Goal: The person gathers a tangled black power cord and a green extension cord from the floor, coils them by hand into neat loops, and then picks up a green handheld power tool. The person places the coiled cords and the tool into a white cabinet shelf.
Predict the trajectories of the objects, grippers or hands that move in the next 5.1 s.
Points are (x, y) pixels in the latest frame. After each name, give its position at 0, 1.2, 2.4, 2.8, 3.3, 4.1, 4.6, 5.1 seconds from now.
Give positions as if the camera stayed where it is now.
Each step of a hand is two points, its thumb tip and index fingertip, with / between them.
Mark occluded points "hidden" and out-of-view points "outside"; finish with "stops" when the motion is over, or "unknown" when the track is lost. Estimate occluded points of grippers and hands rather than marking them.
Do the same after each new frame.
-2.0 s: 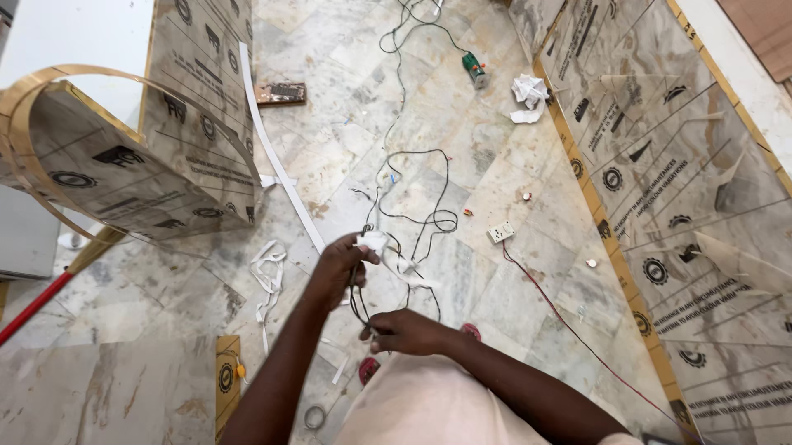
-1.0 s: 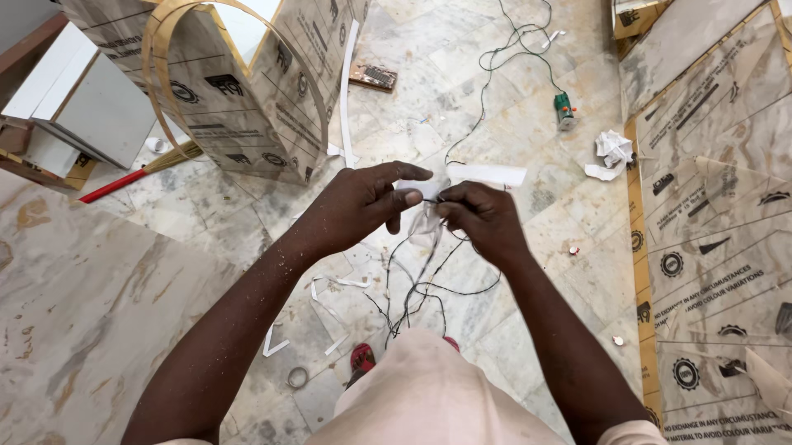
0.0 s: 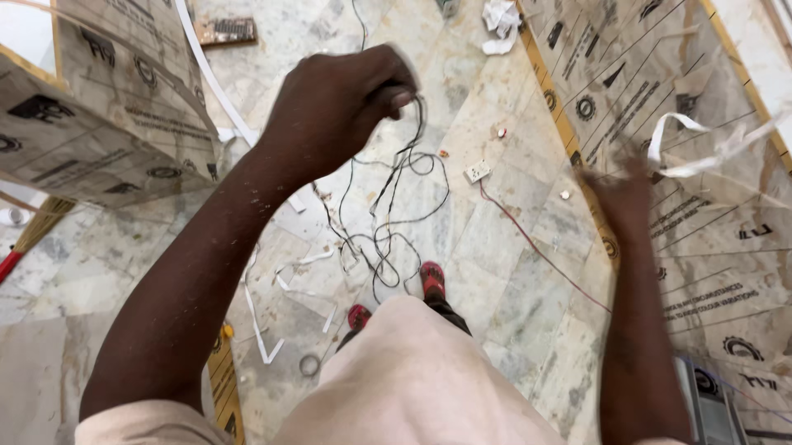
black power cord: (402, 167) (474, 84) (549, 274) (497, 325) (622, 338) (662, 313) (662, 335) (650, 343)
white tape strip: (687, 155) (586, 250) stops
left hand: (409, 93)/(403, 89) (76, 39)/(67, 15) (515, 305)/(519, 300) (456, 337)/(455, 343) (395, 287)/(384, 296) (627, 348)/(621, 354) (620, 370)/(607, 374) (495, 251)/(477, 264)
right hand: (577, 173)/(631, 139) (576, 127)/(572, 129) (582, 239)/(546, 241) (575, 271)/(556, 280) (722, 310)/(698, 290) (650, 329)/(627, 304) (720, 325)/(700, 326) outside

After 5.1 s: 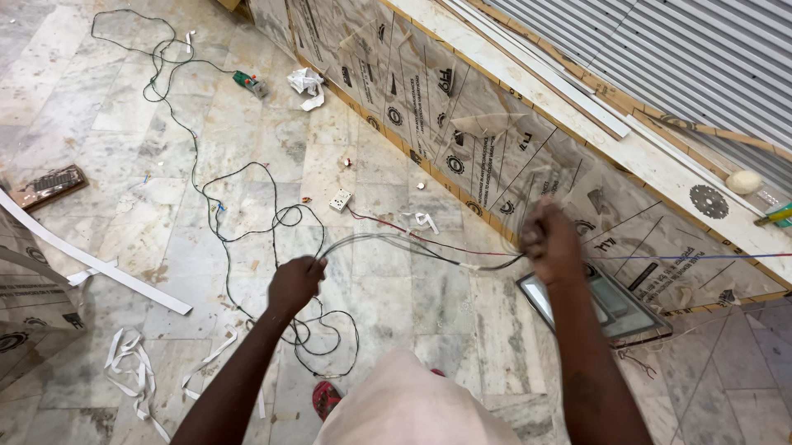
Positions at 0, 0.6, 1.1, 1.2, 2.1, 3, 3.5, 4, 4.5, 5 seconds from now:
black power cord: (458, 260) (447, 241) (475, 236) (500, 223) (437, 246) (556, 207) (545, 213) (533, 211) (554, 212) (535, 210)
left hand: (326, 260)/(322, 279) (435, 263)/(430, 285) (412, 290)/(407, 306) (395, 291)/(389, 307) (428, 237)/(439, 230) (384, 276)/(381, 285) (414, 278)/(416, 269) (395, 248)/(392, 256) (326, 263)/(322, 286) (413, 297)/(411, 315)
right hand: (546, 201)/(543, 214) (449, 234)/(430, 240) (508, 209)/(508, 213) (544, 196)/(545, 202) (439, 240)/(421, 246) (636, 183)/(620, 192) (617, 180)/(600, 188) (594, 180)/(578, 193) (613, 207)/(579, 226) (605, 181)/(587, 188)

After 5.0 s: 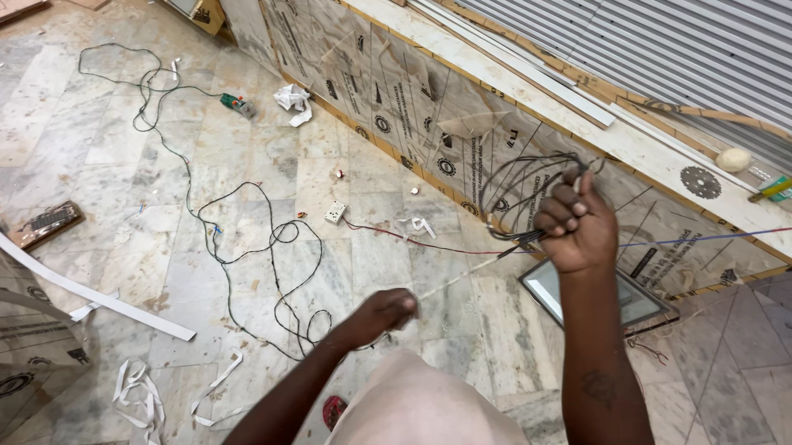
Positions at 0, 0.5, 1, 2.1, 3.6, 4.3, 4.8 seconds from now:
black power cord: (526, 204) (497, 230) (443, 251) (440, 251) (448, 262) (464, 258) (461, 263)
left hand: (414, 301)/(414, 319) (364, 239)/(372, 242) (441, 268)/(435, 243) (428, 256)/(434, 245) (439, 257)/(436, 254) (437, 270)/(443, 260) (441, 275)/(434, 272)
right hand: (592, 170)/(575, 178) (486, 237)/(477, 250) (451, 250)/(437, 259) (451, 250)/(439, 255) (460, 248)/(447, 254) (475, 235)/(466, 242) (467, 241)/(455, 243)

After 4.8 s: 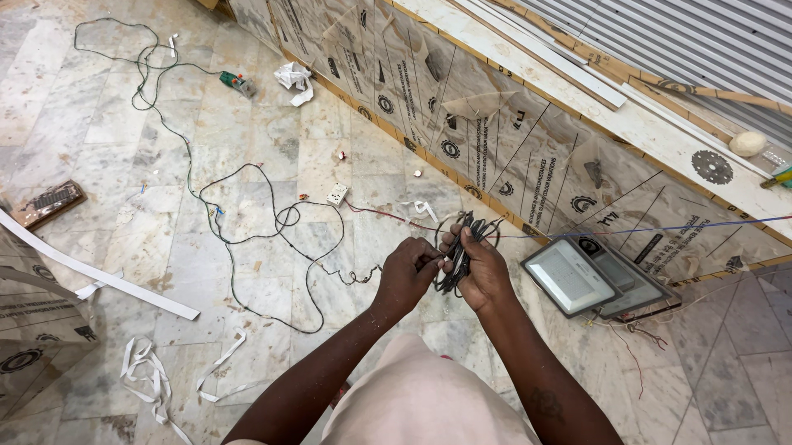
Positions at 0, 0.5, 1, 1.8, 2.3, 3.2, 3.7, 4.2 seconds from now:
black power cord: (460, 251) (470, 243) (586, 219) (469, 253) (484, 249) (465, 260) (549, 221) (535, 242)
left hand: (440, 263)/(434, 259) (446, 284)/(433, 282) (353, 249)/(346, 265) (449, 248)/(454, 234) (464, 282)/(444, 254) (422, 245)/(416, 263) (393, 334)/(393, 346) (390, 179)/(390, 192)
right hand: (467, 229)/(455, 230) (514, 220)/(500, 230) (638, 210)/(619, 227) (456, 256)/(449, 250) (486, 239)/(477, 243) (468, 249)/(465, 255) (566, 196)/(562, 211) (503, 254)/(497, 264)

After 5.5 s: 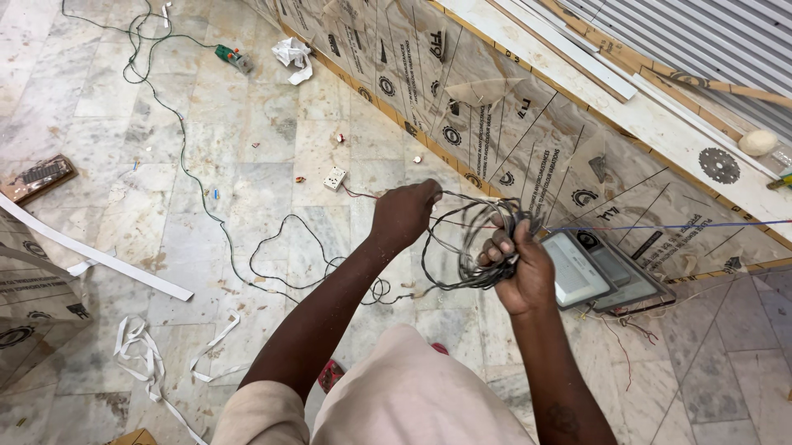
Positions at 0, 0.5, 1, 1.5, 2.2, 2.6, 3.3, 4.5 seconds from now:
black power cord: (473, 244) (477, 235) (515, 229) (611, 227) (478, 248) (473, 244) (460, 264) (535, 247)
left hand: (436, 196)/(433, 193) (449, 211)/(435, 193) (471, 232)/(488, 254) (345, 253)/(334, 269) (459, 242)/(466, 227) (461, 286)/(475, 255) (457, 224)/(461, 201) (392, 251)/(385, 273)
right hand: (529, 222)/(497, 221) (542, 220)/(521, 232) (592, 217)/(569, 243) (674, 224)/(640, 242) (475, 242)/(457, 245) (506, 237)/(488, 239) (508, 249)/(482, 270) (509, 252)/(501, 264)

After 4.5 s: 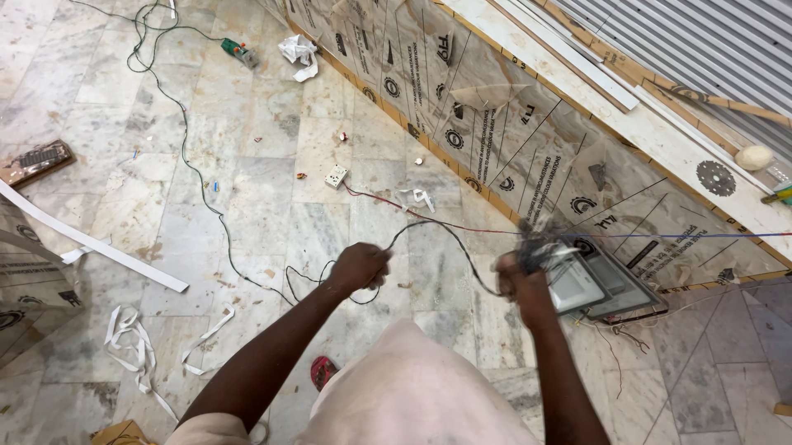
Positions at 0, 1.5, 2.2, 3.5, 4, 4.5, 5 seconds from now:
black power cord: (535, 253) (468, 261) (572, 232) (490, 269) (531, 247) (577, 252) (482, 267)
left hand: (391, 252)/(383, 274) (430, 253)/(440, 223) (416, 304)/(416, 315) (478, 286)/(471, 308) (418, 301)/(410, 308) (375, 240)/(365, 256) (462, 276)/(459, 278)
right hand: (509, 257)/(500, 269) (510, 250)/(492, 272) (631, 224)/(612, 239) (501, 265)/(484, 270) (593, 234)/(577, 249) (567, 241)/(561, 259) (478, 255)/(459, 257)

